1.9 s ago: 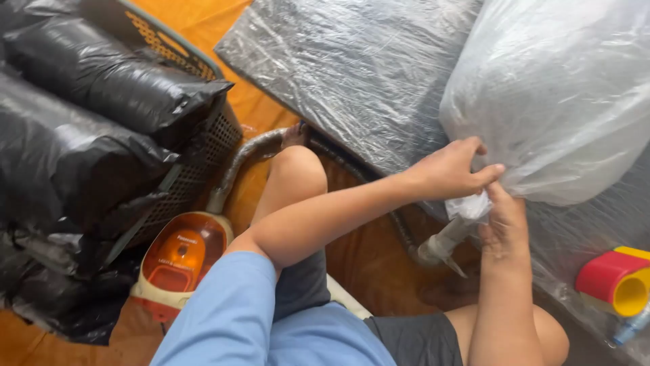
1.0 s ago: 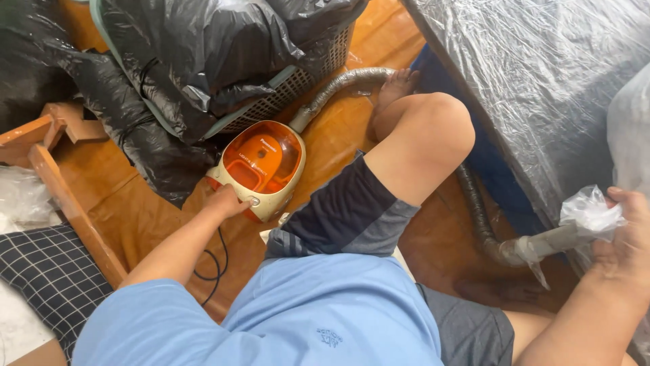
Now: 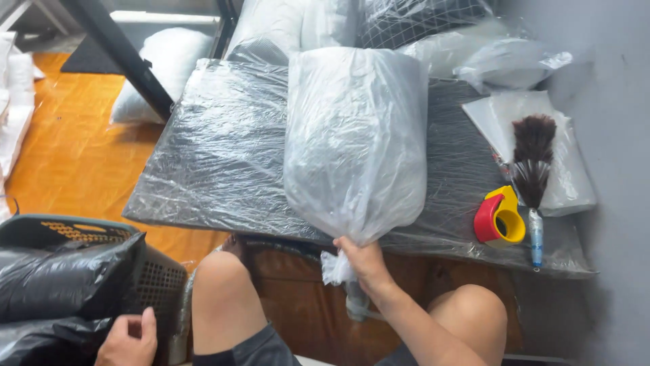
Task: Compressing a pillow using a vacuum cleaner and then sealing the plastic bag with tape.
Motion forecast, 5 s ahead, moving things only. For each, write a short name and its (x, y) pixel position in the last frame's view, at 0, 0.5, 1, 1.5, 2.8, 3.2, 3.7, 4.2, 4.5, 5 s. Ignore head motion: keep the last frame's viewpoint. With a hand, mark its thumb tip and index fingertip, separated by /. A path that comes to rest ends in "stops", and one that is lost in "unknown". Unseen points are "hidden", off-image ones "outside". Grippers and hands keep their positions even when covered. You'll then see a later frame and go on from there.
left hand: (155, 293)/(149, 303) (341, 169)/(322, 135) (344, 172)/(324, 140) (342, 171)/(323, 142) (292, 143)/(294, 154) (284, 150)/(282, 153) (342, 160)/(329, 128) (352, 173)/(339, 138) stops
right hand: (336, 239)/(340, 227) (332, 250)/(339, 237) (331, 254)/(329, 251) stops

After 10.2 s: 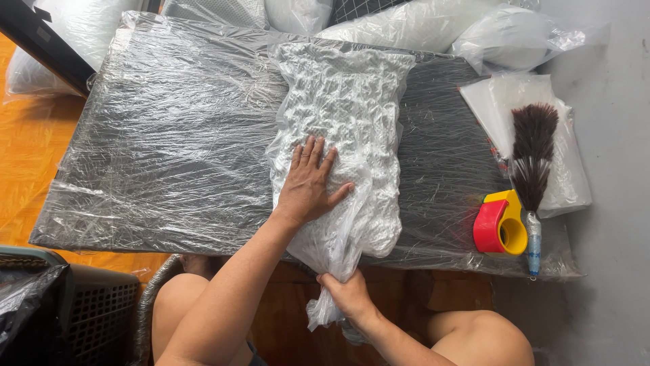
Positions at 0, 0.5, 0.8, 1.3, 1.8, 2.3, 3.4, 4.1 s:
white pillow in clear plastic bag: (337, 155) (338, 155) (338, 156) (338, 156) (337, 156) (337, 156) (339, 159) (343, 170)
gray vacuum hose with nozzle: (351, 332) (351, 333) (352, 332) (351, 332) (352, 333) (352, 332) (353, 332) (355, 350)
right hand: (320, 276)/(324, 276) (321, 276)/(325, 278) (321, 276)/(324, 276) (321, 276)/(323, 276) (320, 275)/(323, 276) (321, 276)/(323, 277) (324, 274)/(326, 277) (318, 294)/(323, 292)

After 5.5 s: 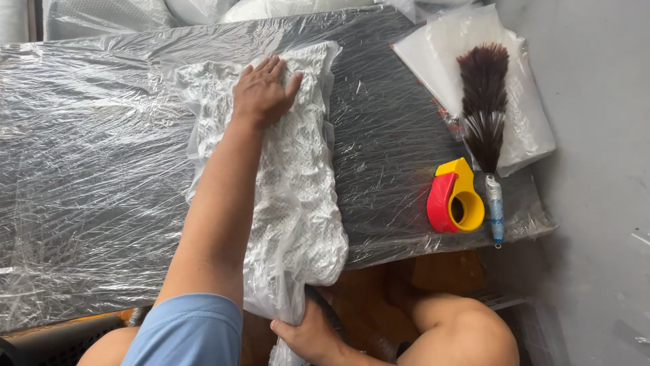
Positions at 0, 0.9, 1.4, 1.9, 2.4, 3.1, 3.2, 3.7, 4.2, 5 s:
white pillow in clear plastic bag: (272, 178) (267, 171) (271, 174) (267, 175) (265, 183) (260, 187) (257, 181) (258, 181) (264, 173) (262, 183)
gray vacuum hose with nozzle: (323, 307) (323, 304) (323, 307) (329, 315) outside outside outside (314, 359) (317, 353) (311, 362)
left hand: (304, 75)/(286, 60) (261, 63)/(232, 56) (277, 71)/(241, 48) (357, 154)/(332, 111) (340, 132)/(318, 96) (221, 214)/(205, 224) (218, 213)/(207, 224) (230, 215)/(211, 222) (222, 213)/(188, 203) (272, 208)/(260, 174)
right hand: (274, 321)/(277, 310) (273, 322)/(285, 296) (272, 320)/(281, 301) (277, 319)/(279, 293) (274, 318)/(276, 306) (263, 318)/(277, 303) (266, 316)/(277, 304) (278, 309)/(286, 308) (268, 315)/(288, 293) (278, 316)/(286, 312)

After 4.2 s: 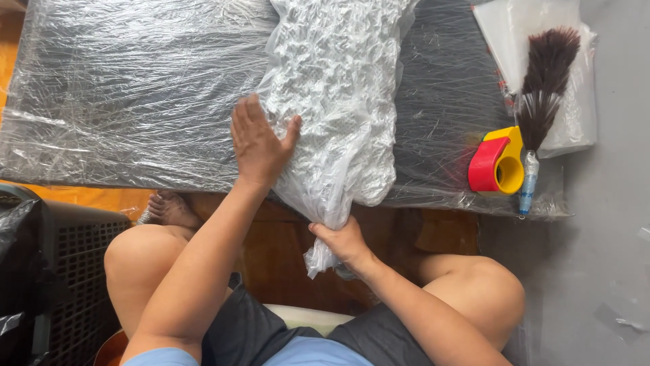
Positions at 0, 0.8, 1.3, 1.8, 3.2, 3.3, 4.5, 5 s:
gray vacuum hose with nozzle: (344, 271) (338, 278) (339, 277) (341, 278) hidden hidden (371, 252) (367, 260)
left hand: (294, 114)/(263, 96) (343, 122)/(334, 89) (345, 121)/(335, 92) (262, 80)/(262, 89) outside outside (391, 111)/(383, 105) (399, 124)/(399, 120)
right hand: (307, 226)/(322, 216) (313, 232)/(318, 232) (308, 234)/(326, 225) (307, 232)/(325, 221) (311, 235)/(316, 230) (310, 235)/(315, 229) (321, 233)/(323, 215) (309, 237)/(316, 219)

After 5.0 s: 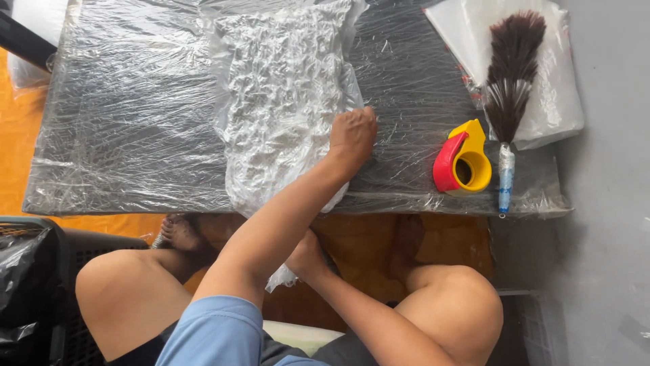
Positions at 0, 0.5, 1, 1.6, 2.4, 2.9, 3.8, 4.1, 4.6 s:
white pillow in clear plastic bag: (286, 107) (288, 107) (285, 115) (280, 119) (279, 118) (284, 117) (294, 112) (293, 112) (290, 119)
gray vacuum hose with nozzle: (329, 264) (318, 290) (313, 294) (309, 303) (308, 297) (310, 294) hidden hidden hidden
left hand: (363, 130)/(363, 126) (371, 149)/(374, 117) (329, 133)/(290, 97) (327, 129)/(289, 94) (325, 131)/(289, 93) (302, 74)/(269, 51) unknown
right hand: (266, 243)/(279, 227) (271, 244)/(284, 230) (266, 241)/(283, 228) (265, 243)/(286, 226) (268, 242)/(288, 229) (276, 243)/(280, 236) (279, 248)/(290, 254) (281, 248)/(286, 250) (283, 247)/(288, 248)

